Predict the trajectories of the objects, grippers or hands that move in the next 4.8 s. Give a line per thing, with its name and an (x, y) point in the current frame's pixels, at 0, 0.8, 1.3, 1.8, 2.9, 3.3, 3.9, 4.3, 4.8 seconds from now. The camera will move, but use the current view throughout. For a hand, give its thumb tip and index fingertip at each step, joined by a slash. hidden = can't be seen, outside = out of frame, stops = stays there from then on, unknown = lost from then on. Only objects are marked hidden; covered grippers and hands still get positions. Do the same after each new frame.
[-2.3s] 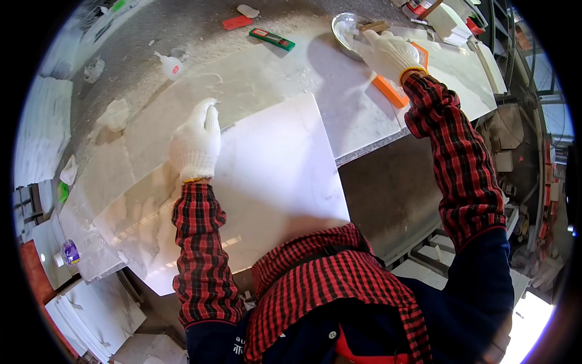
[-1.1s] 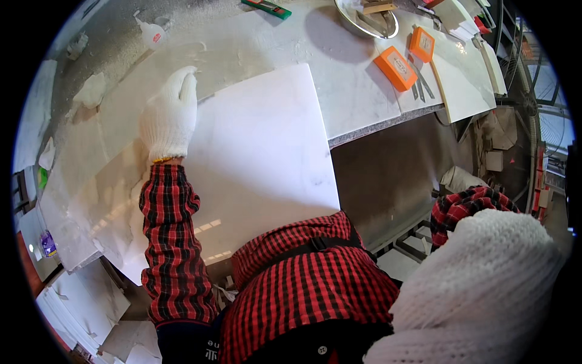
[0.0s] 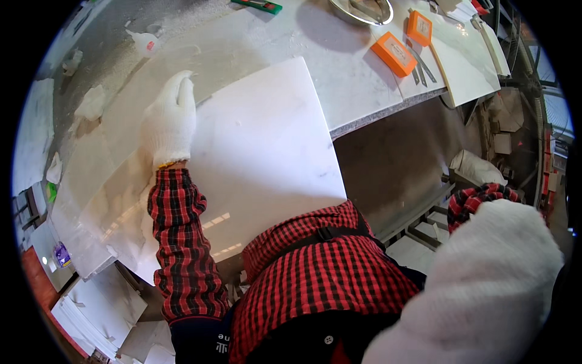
flat metal scraper blade: (366, 14) (366, 14) (366, 14) (366, 14) (366, 14) (366, 14) (366, 14) (379, 13) (386, 23)
left hand: (187, 83)/(186, 77) (189, 81)/(190, 75) (190, 84)/(189, 78) (191, 86)/(189, 79) (272, 94)/(257, 57) (230, 54)/(224, 48) (230, 53)/(226, 49) (227, 57)/(227, 57) (234, 52)/(235, 52)
right hand: (387, 248)/(375, 231) (414, 230)/(393, 208) (438, 211)/(407, 185) (354, 139)/(354, 137) (323, 168)/(315, 166) (324, 171)/(318, 173) (383, 20)/(393, 15) (385, 20)/(388, 20) (402, 32)/(393, 36)

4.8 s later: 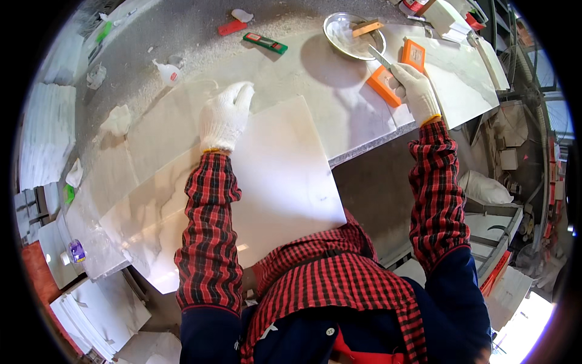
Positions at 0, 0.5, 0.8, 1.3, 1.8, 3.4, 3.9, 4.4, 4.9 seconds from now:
large white marble tile: (235, 193) (236, 193) (236, 190) (239, 184) (232, 180) (230, 194) stops
flat metal scraper blade: (381, 58) (383, 58) (382, 55) (368, 42) (359, 44) (297, 101) (313, 93) (304, 97) (303, 98)
left hand: (248, 90)/(249, 88) (243, 89)/(258, 90) (250, 92)/(260, 95) (251, 104)/(261, 106) (255, 109)/(262, 104) (250, 96)/(265, 91) (256, 97)/(270, 94) (253, 99)/(266, 95) (250, 97)/(261, 93)
right hand: (396, 66)/(389, 70) (404, 64)/(394, 62) (405, 57)/(393, 59) (384, 47)/(378, 42) (373, 43)/(365, 41) (321, 96)/(310, 90) (337, 88)/(326, 84) (327, 92)/(316, 86) (329, 92)/(317, 86)

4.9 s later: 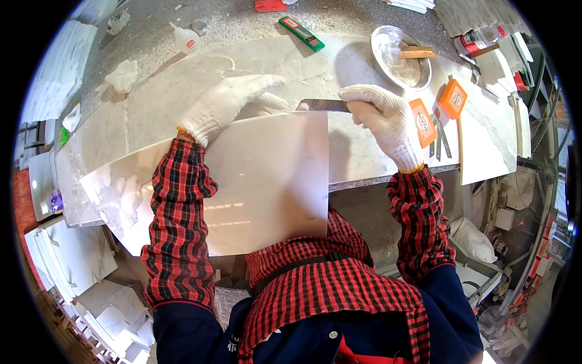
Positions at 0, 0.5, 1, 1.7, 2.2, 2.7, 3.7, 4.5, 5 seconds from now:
large white marble tile: (216, 185) (216, 186) (212, 188) (213, 189) (204, 192) (203, 195) (197, 200) stops
flat metal scraper blade: (325, 106) (351, 97) (402, 78) (321, 107) (383, 95) (354, 88) (339, 61) (325, 86) (420, 62)
left hand: (266, 86)/(280, 84) (269, 83)/(277, 88) (266, 84)/(266, 90) (263, 95)/(266, 90) (263, 80)/(261, 85) (265, 71)/(267, 83) (262, 76)/(260, 85) (258, 78)/(260, 84) (255, 70)/(253, 82)
right hand: (355, 108)/(344, 96) (381, 104)/(372, 94) (424, 91)/(418, 80) (346, 98)/(338, 92) (407, 98)/(399, 90) (381, 97)/(370, 88) (365, 79)/(363, 64) (353, 105)/(356, 101) (433, 75)/(431, 67)

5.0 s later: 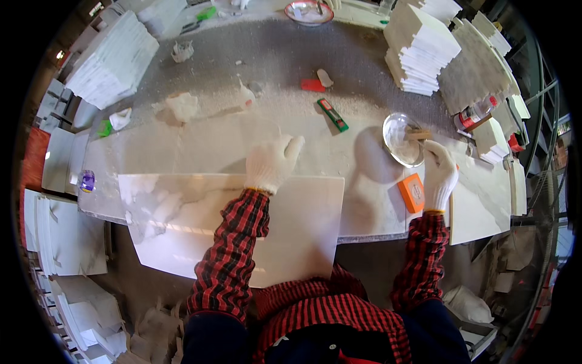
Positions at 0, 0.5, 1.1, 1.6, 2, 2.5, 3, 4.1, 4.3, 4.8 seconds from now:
flat metal scraper blade: (418, 143) (412, 157) stops
small white glue bottle: (246, 96) (246, 96) (246, 96) (249, 100) (264, 94) (367, 178) (361, 183) (359, 182) stops
left hand: (300, 140)/(294, 148) (297, 141)/(288, 153) (299, 142)/(288, 153) (296, 152)/(292, 156) (299, 146)/(292, 156) (299, 141)/(288, 151) stops
right hand: (427, 153)/(426, 146) (415, 132)/(416, 122) (268, 103)/(273, 84) (244, 103)/(249, 98) (267, 99)/(268, 97) (373, 183)/(368, 174) (362, 181)/(361, 182) (360, 178)/(358, 180) (358, 177)/(357, 180) (353, 176)/(354, 178)

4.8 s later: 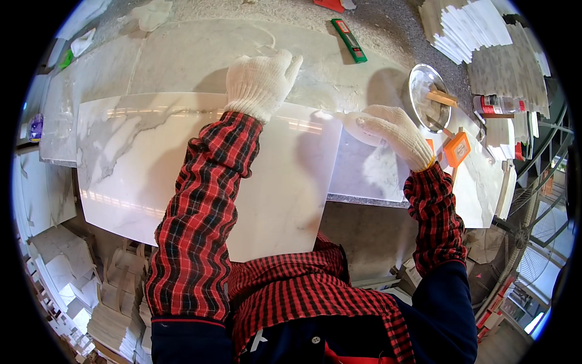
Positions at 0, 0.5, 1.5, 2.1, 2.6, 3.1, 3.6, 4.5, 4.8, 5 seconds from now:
flat metal scraper blade: (440, 127) (440, 127) (440, 127) (440, 127) (434, 120) (443, 114) (417, 92) (332, 114) stops
small white glue bottle: (362, 127) (353, 124) outside outside stops
left hand: (297, 61)/(279, 72) (297, 61)/(280, 70) (298, 62)/(280, 72) (292, 62)/(276, 68) (289, 60)/(273, 68) (284, 61)/(270, 68) (283, 61)/(269, 67) (289, 61)/(274, 68) stops
right hand: (361, 121)/(358, 124) (353, 118)/(352, 123) outside/(302, 1) (451, 136)/(464, 126) (438, 121)/(435, 118) (448, 125)/(443, 120) (432, 101)/(428, 95) (359, 123)/(349, 118) (359, 124)/(353, 117) (354, 124)/(348, 117)

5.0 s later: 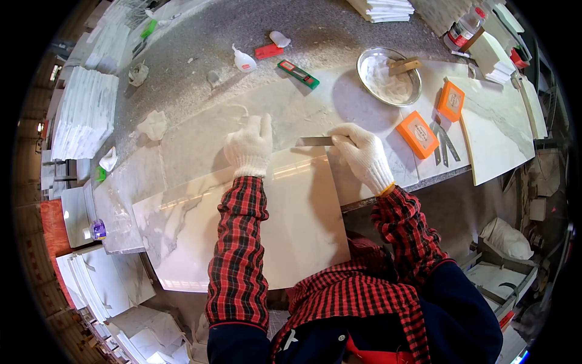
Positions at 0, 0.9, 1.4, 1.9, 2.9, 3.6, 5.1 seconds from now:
large white marble tile: (244, 223) (244, 222) (246, 220) (240, 213) (237, 220) (234, 218) (233, 217)
flat metal scraper blade: (316, 141) (338, 141) (321, 172) (295, 191) (307, 175) (311, 174) (351, 147)
left hand: (266, 117)/(260, 126) (265, 117)/(259, 126) (264, 117)/(259, 127) (257, 114)/(257, 123) (267, 113)/(272, 118) (260, 147)/(261, 141) (341, 135)/(320, 105)
right hand: (336, 139)/(331, 136) (362, 147)/(357, 138) (340, 174)/(338, 165) (315, 192)/(316, 182) (324, 180)/(324, 173) (331, 182)/(331, 173) (369, 164)/(368, 156)

